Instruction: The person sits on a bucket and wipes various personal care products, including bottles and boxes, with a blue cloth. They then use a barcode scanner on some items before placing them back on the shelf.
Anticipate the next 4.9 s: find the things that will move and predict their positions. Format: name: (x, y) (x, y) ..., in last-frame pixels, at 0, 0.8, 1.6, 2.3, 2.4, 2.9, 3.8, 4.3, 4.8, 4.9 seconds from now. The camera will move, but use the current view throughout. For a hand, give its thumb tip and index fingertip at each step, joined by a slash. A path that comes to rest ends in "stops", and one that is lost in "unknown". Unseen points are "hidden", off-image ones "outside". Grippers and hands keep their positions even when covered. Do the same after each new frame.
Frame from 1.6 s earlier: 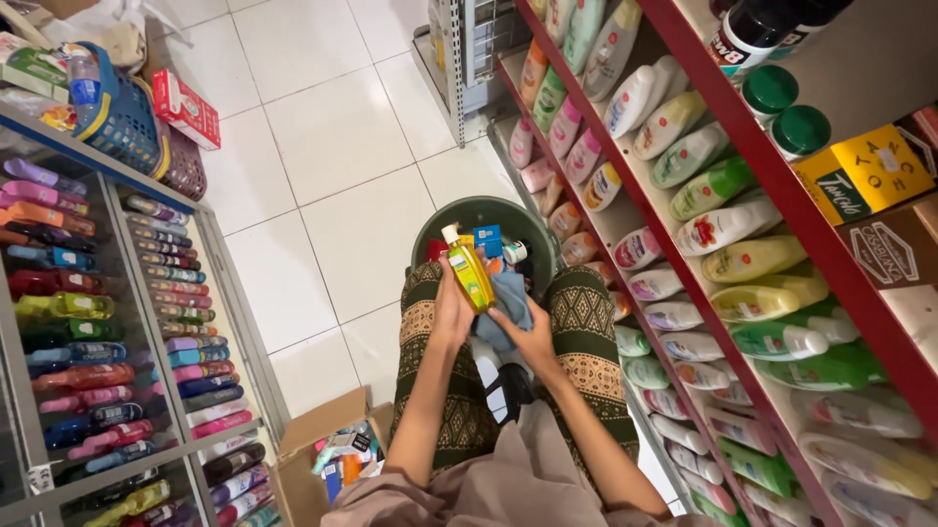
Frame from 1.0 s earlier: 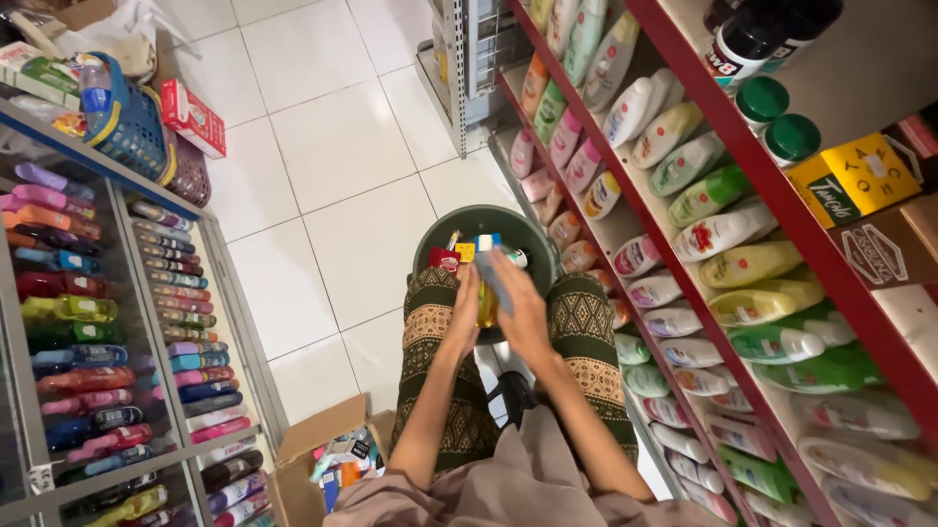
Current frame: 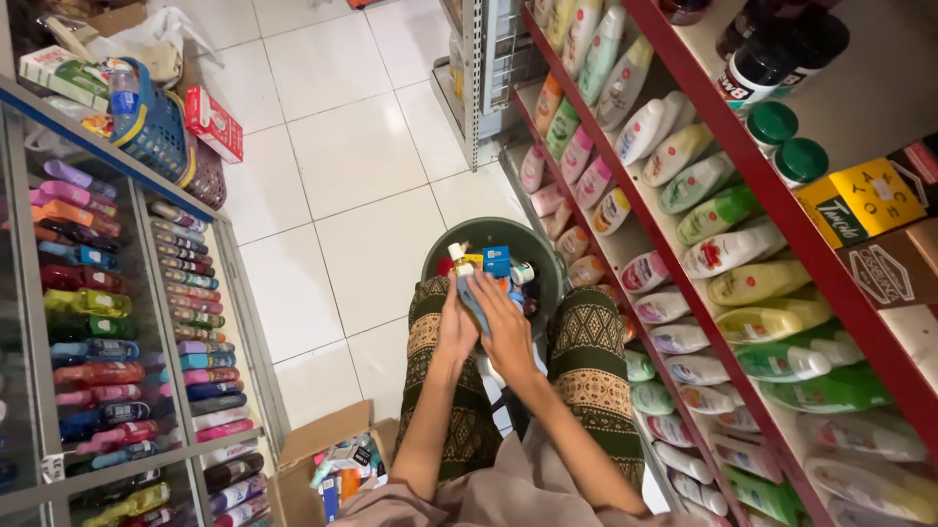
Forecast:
small yellow oil bottle with white cap: (462, 268) (476, 300) (473, 284) (472, 278) (471, 276) (516, 302) (508, 308) (560, 311) outside outside
blue cloth: (473, 302) (489, 286) (529, 307) (481, 337) (509, 333) (541, 305) (572, 335) (642, 375) outside outside
left hand: (449, 275)/(475, 268) (456, 274)/(482, 272) (456, 274)/(473, 265) (460, 272)/(478, 266) (464, 273)/(472, 262) (522, 316)/(517, 290) (520, 310)/(516, 285) (551, 302)/(573, 302) outside outside
right hand: (491, 324)/(472, 279) (506, 305)/(490, 256) (530, 319)/(534, 281) (496, 355)/(479, 312) (518, 342)/(505, 309) (543, 303)/(544, 279) (585, 316)/(581, 315) (629, 352)/(627, 337) outside outside

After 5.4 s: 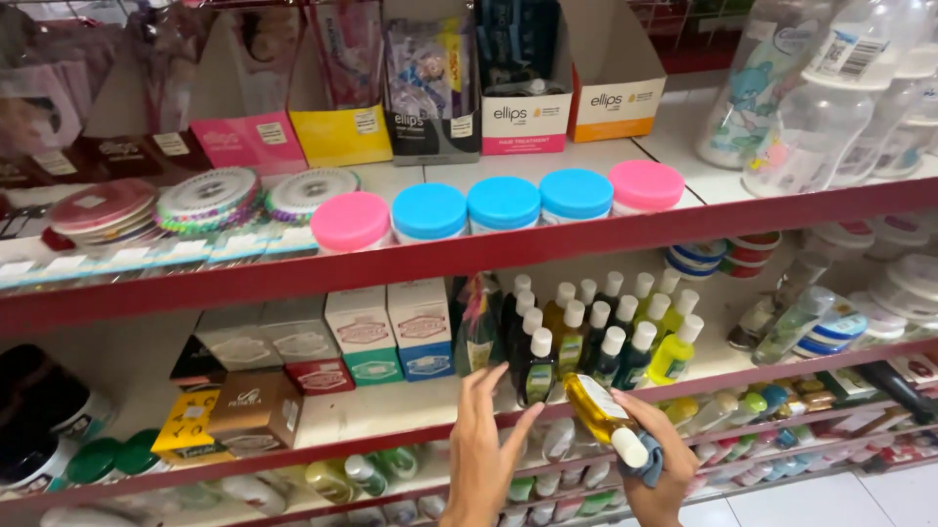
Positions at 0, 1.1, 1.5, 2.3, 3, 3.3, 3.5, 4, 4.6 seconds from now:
small yellow oil bottle with white cap: (601, 414) (581, 395) (582, 393) (581, 370) (577, 363) stops
blue cloth: (645, 460) (623, 435) (615, 450) (607, 422) (605, 403) (604, 396) (603, 395) (602, 388) (602, 384)
left hand: (537, 407)/(499, 366) (536, 398)/(506, 376) (537, 397)/(505, 376) (534, 400)/(506, 381) stops
right hand: (616, 429)/(622, 397) (598, 420)/(608, 376) (582, 416)/(610, 393) (595, 389)/(605, 353) (588, 376)/(598, 337) (586, 373)/(597, 332) (588, 378)/(596, 331) (588, 385)/(594, 326) (589, 386)/(593, 326)

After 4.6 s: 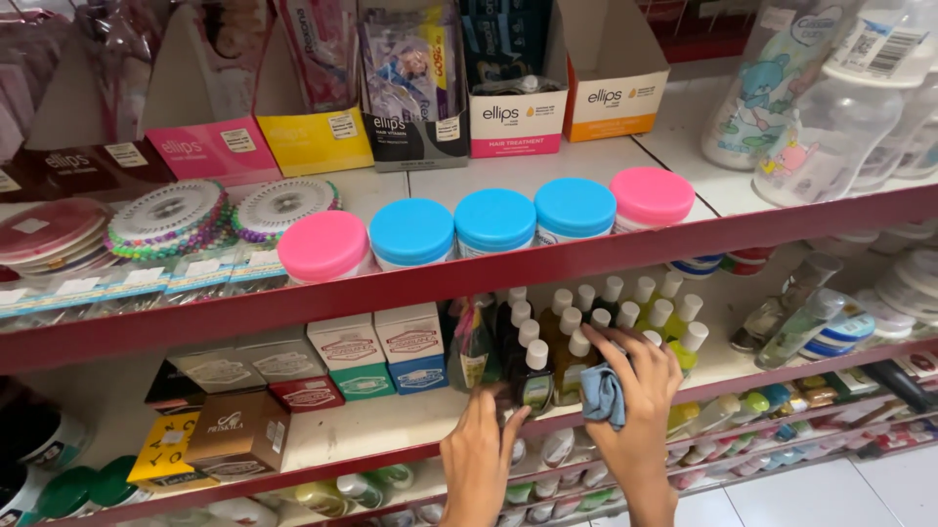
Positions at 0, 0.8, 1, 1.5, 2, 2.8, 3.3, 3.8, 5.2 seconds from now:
blue cloth: (602, 394) (548, 522) outside outside outside outside outside outside outside
left hand: (523, 409)/(497, 394) (469, 488)/(472, 461) outside/(375, 513) outside outside outside outside outside outside
right hand: (588, 395)/(592, 332) (511, 479)/(521, 473) outside outside outside outside outside outside outside

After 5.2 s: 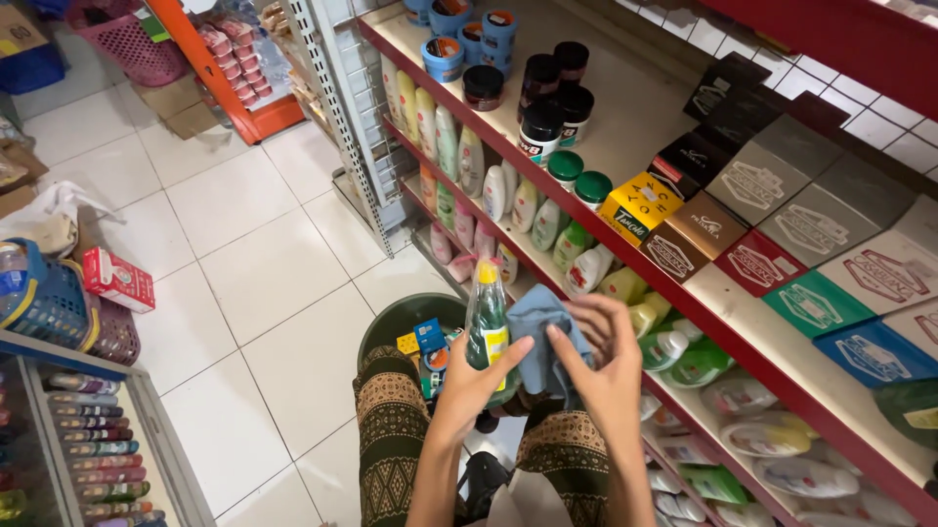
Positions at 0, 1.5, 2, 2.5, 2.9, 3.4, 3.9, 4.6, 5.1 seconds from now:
blue cloth: (547, 337) (596, 299) (493, 369) (538, 328) (501, 346) (496, 412) (555, 397) (553, 391) (504, 311)
wrapped green bottle with yellow cap: (490, 334) (487, 346) (478, 318) (510, 364) (499, 328) (458, 342) (491, 355) (481, 336) (498, 347)
left hand: (526, 345)/(512, 343) (470, 320)/(514, 324) (452, 321)/(496, 319) (488, 326)/(509, 317) (483, 331)/(511, 320) (423, 324)/(467, 309) (447, 335)/(498, 321) (451, 321)/(480, 301) (479, 325)/(506, 316)
right hand: (554, 331)/(574, 302) (582, 309)/(593, 291) (522, 411)/(490, 347) (551, 344)/(557, 291) (513, 382)/(498, 307) (499, 433)/(482, 380) (517, 397)/(533, 357) (539, 400)/(529, 359) (527, 354)/(511, 271)

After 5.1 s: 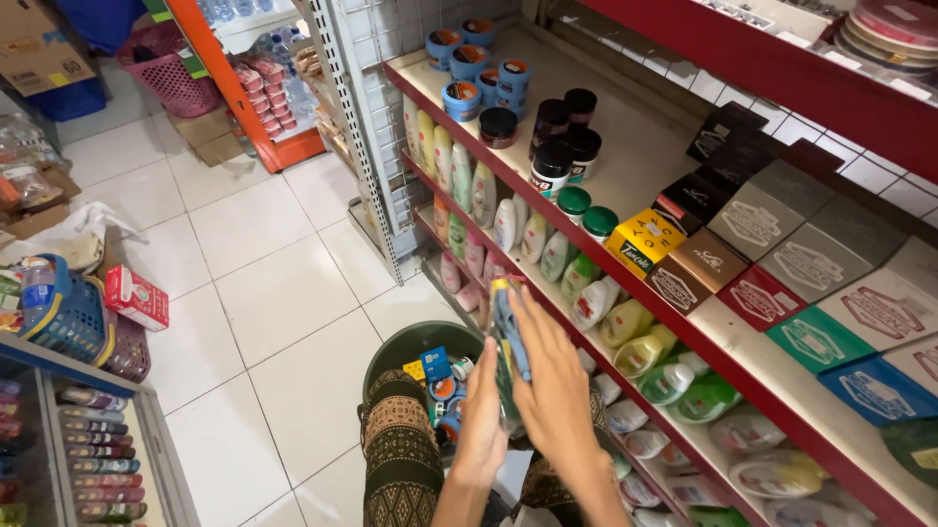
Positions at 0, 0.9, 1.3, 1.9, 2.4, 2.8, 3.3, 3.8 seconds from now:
blue cloth: (511, 331) (506, 417) (514, 415) (507, 388) (507, 437) (549, 429) (537, 425) (632, 389)
wrapped green bottle with yellow cap: (504, 369) (472, 348) (460, 345) (470, 359) (455, 357) (450, 362) (458, 351) (467, 368)
left hand: (487, 346)/(513, 339) (445, 342)/(480, 327) (471, 348)/(471, 319) (460, 345)/(471, 331) (453, 344)/(453, 327) (413, 352)/(458, 322) (459, 359)/(460, 324) (461, 375)/(489, 345)
right hand: (532, 374)/(520, 293) (506, 435)/(490, 379) (512, 420)/(490, 382) (512, 397)/(516, 343) (502, 442)/(492, 398) (535, 413)/(520, 381) (504, 410)/(522, 378) (631, 396)/(653, 359)

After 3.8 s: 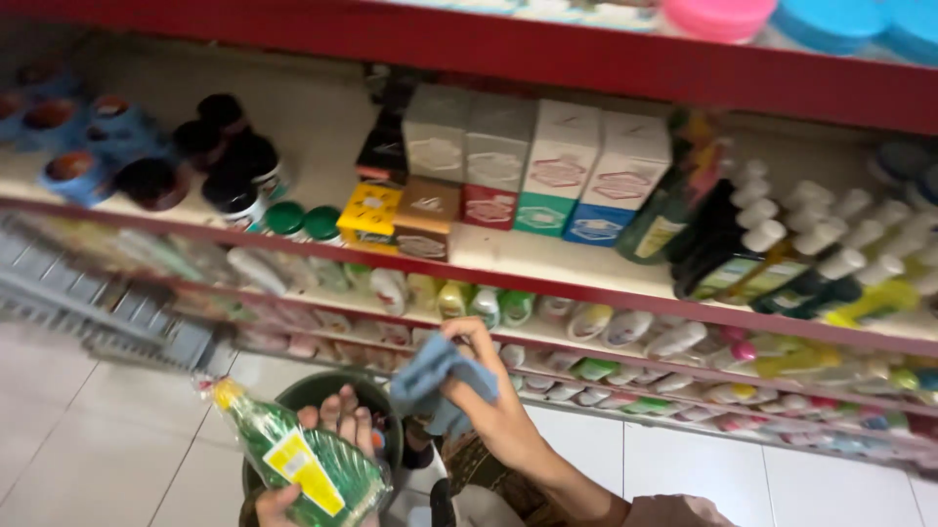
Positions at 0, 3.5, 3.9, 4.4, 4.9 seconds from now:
blue cloth: (440, 381) (142, 444) (136, 456) (167, 425) (195, 402)
wrapped green bottle with yellow cap: (300, 461) (145, 518) outside (162, 494) (203, 475)
black barcode scanner: hidden (462, 452) (333, 498) (294, 439) (290, 407)
left hand: (294, 477)/(313, 416) outside/(156, 464) outside/(153, 480) outside/(157, 455) (184, 494)/(194, 441)
right hand: (441, 389)/(443, 339) (476, 526)/(471, 512) outside (262, 490)/(269, 448) (248, 463)/(273, 418)

